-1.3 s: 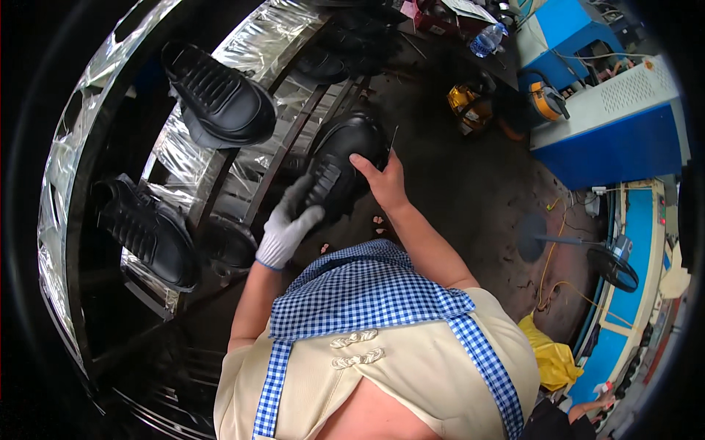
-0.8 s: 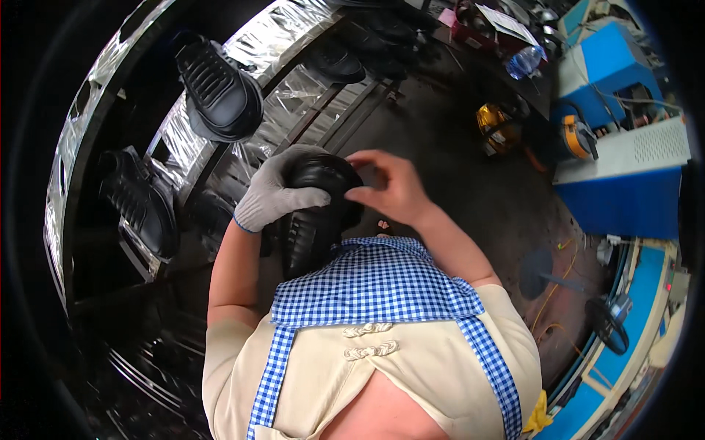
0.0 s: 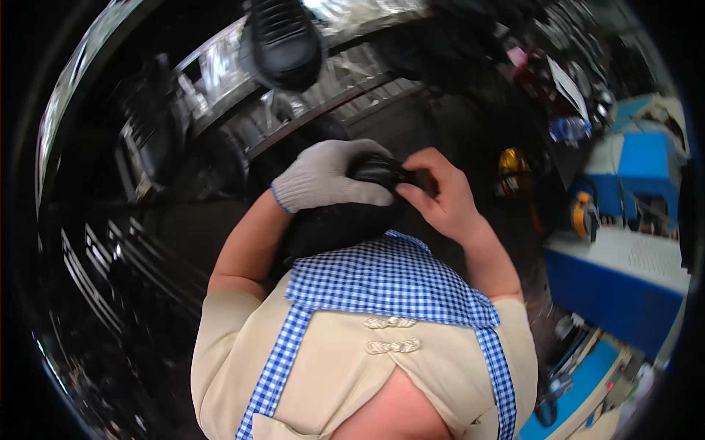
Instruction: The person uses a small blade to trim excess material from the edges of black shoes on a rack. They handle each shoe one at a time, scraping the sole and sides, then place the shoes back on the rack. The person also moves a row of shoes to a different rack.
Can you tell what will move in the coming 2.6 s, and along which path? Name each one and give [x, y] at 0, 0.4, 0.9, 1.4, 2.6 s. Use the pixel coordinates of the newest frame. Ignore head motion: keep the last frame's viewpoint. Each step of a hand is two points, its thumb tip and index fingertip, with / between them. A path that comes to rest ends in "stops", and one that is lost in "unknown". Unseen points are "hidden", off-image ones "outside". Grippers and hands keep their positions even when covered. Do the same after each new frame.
black leather shoe: [347, 214] [355, 258] [327, 315] [294, 362] [294, 435]
small trimming blade: [410, 176] [398, 213] [346, 271] [270, 331] [258, 434]
left hand: [383, 204]/[380, 162] [384, 239]/[373, 215] [341, 299]/[330, 271] [286, 351]/[272, 331] [270, 439]/[268, 432]
right hand: [401, 188]/[408, 170] [393, 218]/[396, 213] [345, 273]/[348, 269] [273, 335]/[270, 327] [262, 433]/[261, 432]

